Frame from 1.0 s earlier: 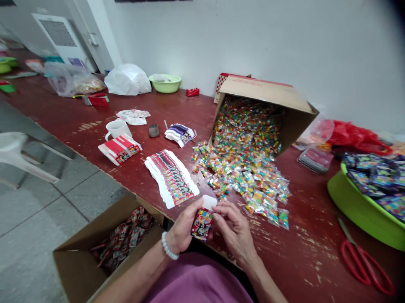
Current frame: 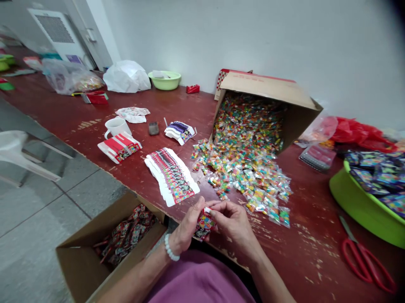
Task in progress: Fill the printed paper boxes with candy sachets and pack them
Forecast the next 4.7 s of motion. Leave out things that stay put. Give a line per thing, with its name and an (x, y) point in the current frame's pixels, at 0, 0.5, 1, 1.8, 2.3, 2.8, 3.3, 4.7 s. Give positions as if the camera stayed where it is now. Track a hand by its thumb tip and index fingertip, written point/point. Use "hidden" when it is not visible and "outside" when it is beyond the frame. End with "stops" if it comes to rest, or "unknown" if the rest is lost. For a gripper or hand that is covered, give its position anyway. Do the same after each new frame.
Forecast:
colorful printed paper box: (203, 225) (197, 222) (133, 213) hidden hidden hidden hidden hidden
colorful printed paper box: (183, 193) (183, 193) (183, 193) (182, 196) (184, 224) (196, 205) (197, 220) (196, 227)
left hand: (205, 198)/(221, 204) (204, 200)/(208, 196) (133, 208)/(136, 206) (179, 204)/(178, 206) (197, 232)/(201, 231) (204, 215)/(200, 205) (200, 211)/(197, 204) (200, 202)/(213, 206)
right hand: (209, 209)/(210, 214) (199, 235)/(199, 203) (189, 194)/(193, 180) (198, 191)/(196, 196) (197, 206)/(196, 190) (203, 203)/(201, 203) (207, 202)/(206, 206) (204, 217)/(200, 219)

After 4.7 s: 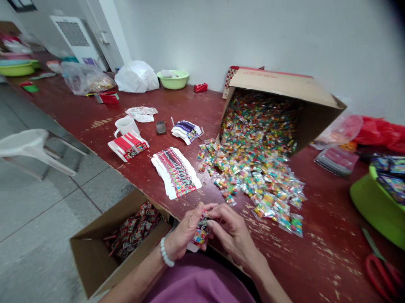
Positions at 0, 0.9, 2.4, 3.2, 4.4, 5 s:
colorful printed paper box: (201, 231) (197, 210) (204, 229) (206, 233) (140, 212) hidden
clear candy sachet: (230, 200) (221, 209) hidden hidden hidden hidden
left hand: (205, 205)/(218, 209) (196, 198)/(191, 191) (208, 207)/(217, 214) (208, 203)/(222, 211) (143, 208)/(142, 202) (165, 192)/(164, 181)
right hand: (209, 221)/(205, 223) (228, 208)/(229, 208) (216, 216)/(216, 213) (210, 217)/(211, 220) (191, 191)/(196, 177) (194, 184)/(197, 185)

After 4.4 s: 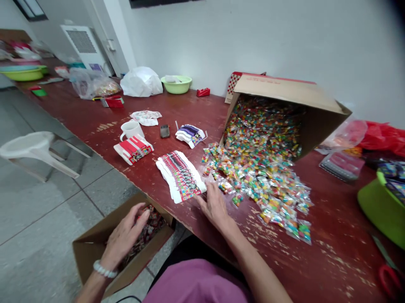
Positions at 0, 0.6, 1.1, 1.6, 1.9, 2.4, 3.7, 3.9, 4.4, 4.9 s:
colorful printed paper box: (190, 191) (187, 190) (194, 228) (196, 222) (205, 217) (203, 229) (201, 235) (204, 232) (197, 220) (210, 224)
clear candy sachet: (237, 200) (237, 200) (237, 200) (237, 200) (237, 200) (237, 200) (237, 200) (237, 200) (238, 201) (223, 212)
left hand: (149, 211)/(147, 206) (171, 196)/(170, 185) (197, 246)/(210, 238) (210, 228)/(210, 225) (206, 218)/(197, 196) (206, 213)/(208, 211) (205, 208)/(217, 208) (211, 210)/(216, 206) (204, 214)/(200, 201) (210, 231)/(205, 214)
right hand: (196, 195)/(202, 181) (200, 187)/(203, 189) (202, 208)/(199, 207) (205, 213)/(201, 216) (212, 207)/(213, 199) (212, 211)/(214, 208) (208, 221)/(208, 224) (215, 213)/(213, 214) (236, 199)/(237, 197) (225, 210)/(224, 209)

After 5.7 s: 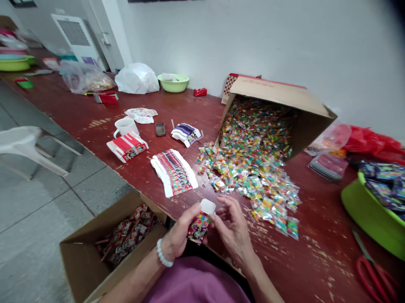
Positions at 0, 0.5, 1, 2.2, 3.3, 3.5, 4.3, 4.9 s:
colorful printed paper box: (199, 226) (201, 228) (201, 229) (142, 221) hidden hidden hidden hidden
colorful printed paper box: (182, 185) (182, 185) (182, 185) (182, 185) (183, 193) (181, 216) (204, 223) (209, 258)
left hand: (204, 209)/(213, 211) (205, 207)/(209, 208) (204, 205)/(211, 203) (150, 209)/(147, 202) (180, 198)/(176, 190) (184, 228)/(193, 220) (215, 237)/(209, 215) (212, 236)/(212, 223)
right hand: (213, 214)/(214, 204) (209, 213)/(209, 204) (207, 215)/(206, 216) (184, 200)/(190, 184) (195, 184)/(195, 185) (192, 194)/(192, 195) (212, 218)/(205, 222) (221, 226)/(218, 225)

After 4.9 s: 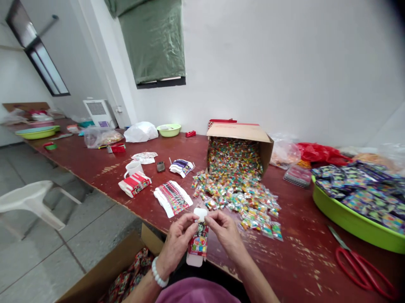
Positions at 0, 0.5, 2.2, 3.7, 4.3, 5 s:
colorful printed paper box: (199, 238) (198, 237) (197, 213) (197, 221) (196, 221) (198, 224)
left hand: (200, 224)/(202, 220) (198, 213)/(208, 222) (195, 211)/(189, 214) (200, 212)/(205, 209) (197, 208)/(198, 209) (197, 208)/(207, 214)
right hand: (205, 218)/(205, 221) (206, 218)/(204, 222) (215, 201)/(216, 194) (203, 216)/(200, 208) (203, 214)/(201, 214) (202, 212)/(202, 217)

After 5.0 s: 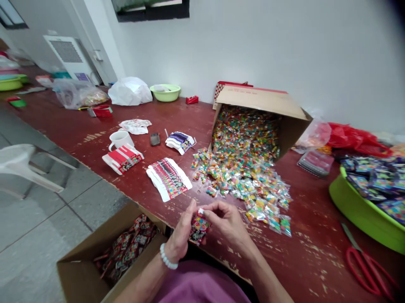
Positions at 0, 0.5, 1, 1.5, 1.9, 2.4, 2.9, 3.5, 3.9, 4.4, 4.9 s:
colorful printed paper box: (199, 228) (198, 228) (194, 229) (194, 230) (194, 225) (166, 236) hidden hidden hidden hidden hidden
colorful printed paper box: (177, 189) (177, 189) (177, 189) (177, 189) (177, 189) (177, 189) (177, 189) (179, 194) (184, 220) (186, 210) (190, 216)
left hand: (197, 204)/(209, 210) (200, 203)/(209, 212) (198, 204)/(201, 215) (196, 205)/(203, 213) (196, 209)/(200, 206) (170, 213)/(175, 211) (157, 204)/(156, 193) (167, 197)/(165, 191) (188, 227)/(203, 226) (198, 218)/(197, 218) (191, 213)/(189, 200)
right hand: (204, 210)/(203, 214) (204, 211)/(203, 207) (202, 213)/(198, 216) (199, 213)/(199, 215) (192, 232)/(195, 212) (161, 256)/(163, 218) (181, 191)/(190, 183) (193, 186)/(194, 190) (195, 195)/(196, 198) (193, 207)/(191, 214) (197, 206)/(196, 201)

